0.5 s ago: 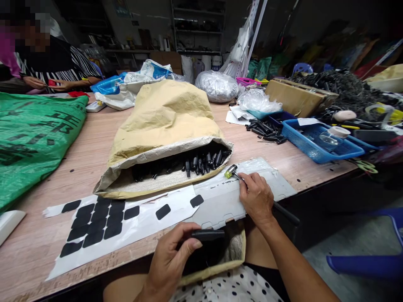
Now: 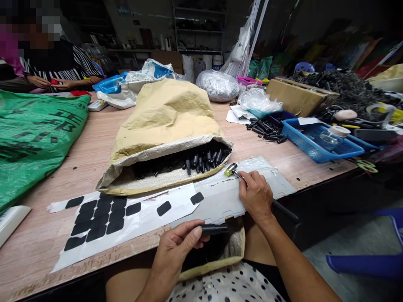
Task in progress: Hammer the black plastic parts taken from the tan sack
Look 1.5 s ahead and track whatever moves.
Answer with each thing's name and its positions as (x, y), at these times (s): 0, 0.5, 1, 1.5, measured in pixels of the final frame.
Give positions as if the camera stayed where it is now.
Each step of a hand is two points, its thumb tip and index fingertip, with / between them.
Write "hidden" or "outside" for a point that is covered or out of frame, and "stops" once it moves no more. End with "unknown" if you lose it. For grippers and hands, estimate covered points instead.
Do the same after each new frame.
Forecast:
black plastic tube-shaped part: (211, 229) (211, 231) (209, 226) (207, 218)
left hand: (202, 228)/(205, 223) (202, 226)/(206, 223) (205, 228)/(204, 221) (203, 220)/(202, 215)

